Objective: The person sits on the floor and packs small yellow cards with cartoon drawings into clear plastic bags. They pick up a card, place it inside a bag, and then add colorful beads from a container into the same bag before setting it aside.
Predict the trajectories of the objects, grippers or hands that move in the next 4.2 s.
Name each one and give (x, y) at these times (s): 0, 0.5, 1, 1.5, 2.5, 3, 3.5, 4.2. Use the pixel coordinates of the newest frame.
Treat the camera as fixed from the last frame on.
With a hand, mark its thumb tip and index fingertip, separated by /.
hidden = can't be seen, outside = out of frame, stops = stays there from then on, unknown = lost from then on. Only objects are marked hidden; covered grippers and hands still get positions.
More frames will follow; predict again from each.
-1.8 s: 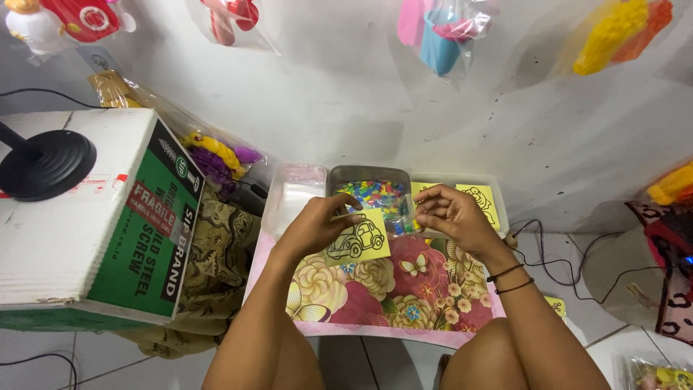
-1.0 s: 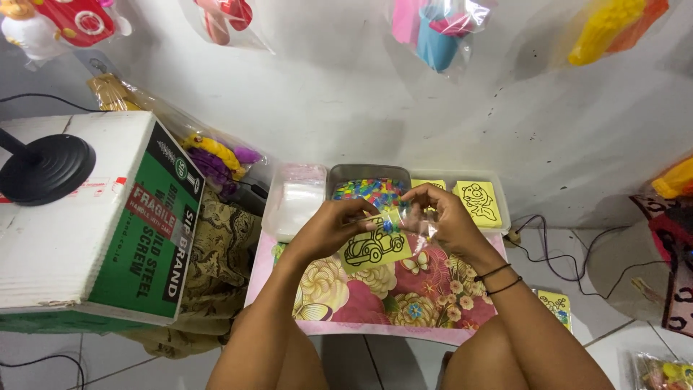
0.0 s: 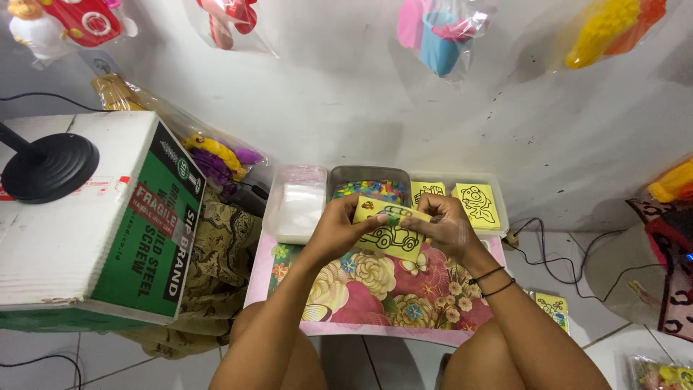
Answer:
yellow car card with beads in clear bag: (390, 227) (393, 227) (395, 229) (395, 231) (346, 193) (352, 208) stops
left hand: (386, 221)/(380, 216) (381, 216)/(383, 217) (371, 220)/(377, 214) (371, 219)/(380, 210) (325, 181)/(332, 178) (345, 200)/(340, 191) (344, 201)/(341, 195) (347, 202)/(339, 201)
right hand: (401, 222)/(422, 226) (404, 218)/(411, 213) (403, 213)/(409, 212) (401, 213)/(414, 219) (397, 240)/(387, 226) (380, 247)/(373, 243) (375, 252)/(372, 240) (373, 248)/(373, 244)

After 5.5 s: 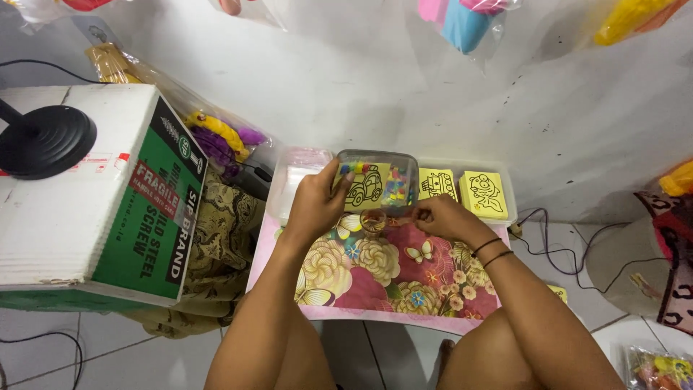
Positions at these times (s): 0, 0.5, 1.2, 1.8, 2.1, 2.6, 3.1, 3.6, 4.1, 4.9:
yellow car card with beads in clear bag: (363, 185) (363, 187) (364, 189) (362, 190) (363, 191) (363, 190) (365, 189) (386, 190) (412, 201) (394, 230)
left hand: (352, 177)/(348, 170) (352, 179)/(349, 175) (354, 182)/(345, 186) (351, 181)/(345, 187) (351, 181)/(346, 181) (353, 181)/(344, 186) (354, 176)/(342, 190) (360, 176)/(366, 167) (389, 185)/(391, 176) (392, 230)/(378, 207)
right hand: (421, 226)/(419, 224) (408, 233)/(405, 231) (418, 239)/(416, 237) (411, 243)/(407, 243) (407, 243)/(406, 243) (407, 239)/(405, 240) (439, 189)/(437, 181) (463, 183)/(459, 176) (450, 206)/(441, 194) (426, 223)/(423, 210)

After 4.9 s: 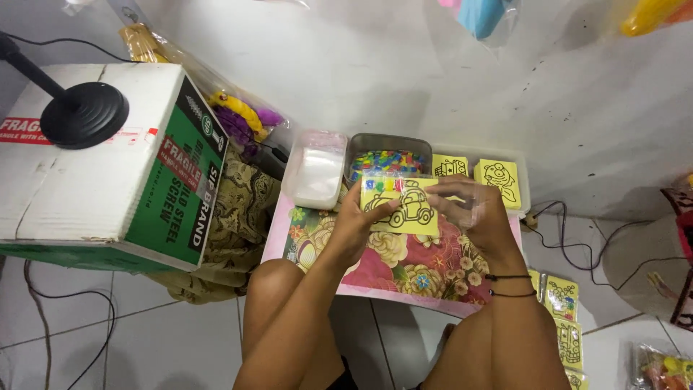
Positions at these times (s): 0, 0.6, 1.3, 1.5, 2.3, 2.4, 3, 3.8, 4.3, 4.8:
yellow car card with beads in clear bag: (400, 206) (403, 209) (403, 202) (392, 193) (437, 212) (437, 211) (432, 196) stops
left hand: (397, 206)/(386, 185) (402, 207)/(391, 185) (400, 203)/(387, 186) (391, 193)/(376, 183) (405, 226)/(409, 214) (408, 226)/(410, 214) (409, 219)/(410, 206) (410, 216)/(409, 203) (409, 226)/(416, 204) (409, 222)/(406, 200)
right hand: (430, 199)/(428, 187) (431, 211)/(429, 202) (493, 177)/(453, 174) (453, 196)/(469, 159) (472, 189)/(508, 157) (473, 188)/(506, 157) (433, 216)/(476, 149) (449, 211)/(478, 157) (446, 211)/(477, 154) (455, 209)/(481, 160)

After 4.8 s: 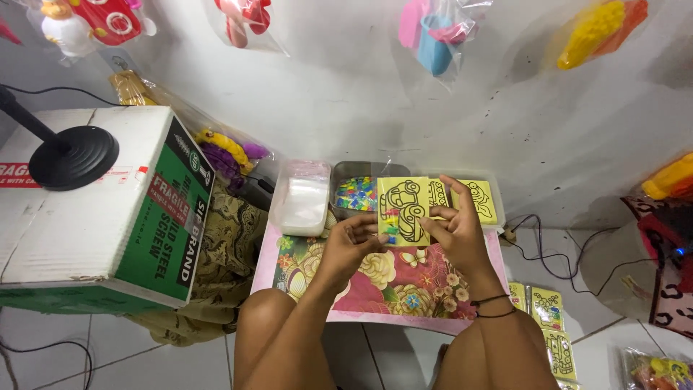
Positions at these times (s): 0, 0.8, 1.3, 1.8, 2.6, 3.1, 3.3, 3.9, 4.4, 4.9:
yellow car card with beads in clear bag: (404, 211) (400, 225) (398, 226) (384, 230) (387, 231) (393, 234) (395, 236) (394, 233) (390, 236) (401, 237)
left hand: (386, 238)/(382, 218) (384, 234)/(380, 209) (382, 234)/(378, 211) (395, 238)/(358, 205) (395, 236)/(365, 201) (368, 216)/(358, 192) (371, 220)/(360, 188) (363, 211)/(368, 204) (362, 209)/(367, 216) (376, 220)/(373, 211)
right hand: (426, 223)/(445, 177) (413, 232)/(425, 176) (418, 229)/(427, 178) (409, 239)/(411, 188) (410, 227)/(421, 181) (411, 232)/(417, 183) (420, 226)/(419, 186) (416, 223)/(410, 202) (413, 217)/(415, 217) (424, 210)/(421, 218)

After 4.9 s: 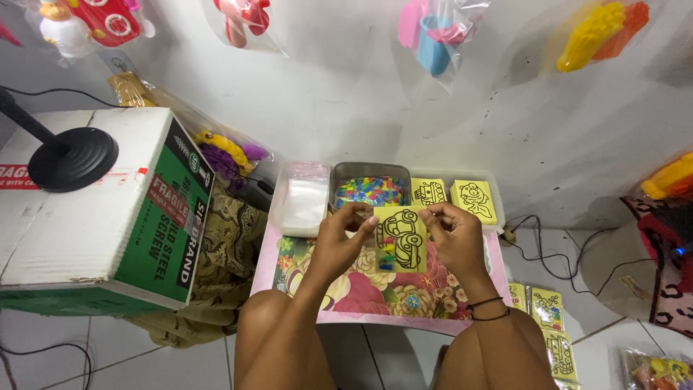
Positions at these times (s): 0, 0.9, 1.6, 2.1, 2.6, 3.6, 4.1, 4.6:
yellow car card with beads in clear bag: (401, 238) (393, 229) (383, 232) (377, 228) (402, 227) (402, 224) (455, 206) (571, 250)
left hand: (376, 221)/(373, 212) (388, 237)/(377, 215) (398, 241)/(370, 215) (395, 232)/(365, 211) (373, 217)/(373, 227) (373, 217)/(362, 201) (368, 210)/(360, 198) (365, 217)/(366, 205)
right hand: (424, 211)/(421, 218) (413, 223)/(427, 188) (404, 235)/(414, 191) (393, 254)/(405, 183) (423, 217)/(443, 181) (424, 213)/(445, 180) (479, 198)/(502, 176) (603, 250)/(622, 243)

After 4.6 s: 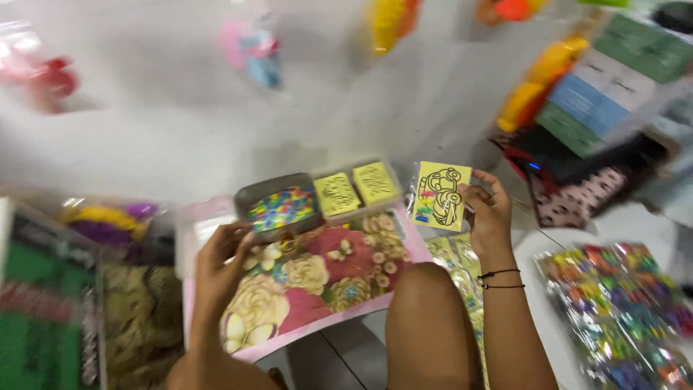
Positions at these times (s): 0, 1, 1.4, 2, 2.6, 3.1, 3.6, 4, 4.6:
yellow car card with beads in clear bag: (442, 196) (528, 336) (501, 347) (457, 289) (451, 279) (451, 280) (456, 280) (474, 283) hidden
left hand: (251, 240)/(249, 227) (231, 259)/(229, 260) (238, 267)/(235, 267) (229, 271)/(227, 271) (235, 273)/(232, 273) (239, 284)/(237, 273) (258, 275)/(252, 270) (273, 274)/(273, 261) (219, 240)/(218, 220)
right hand: (461, 187)/(473, 175) (539, 329)/(541, 327) (505, 337)/(509, 335) (463, 290)/(468, 290) (445, 289)/(450, 272) (443, 290)/(448, 275) (457, 285)/(464, 267) (441, 212)/(437, 206) (322, 254)/(332, 252)

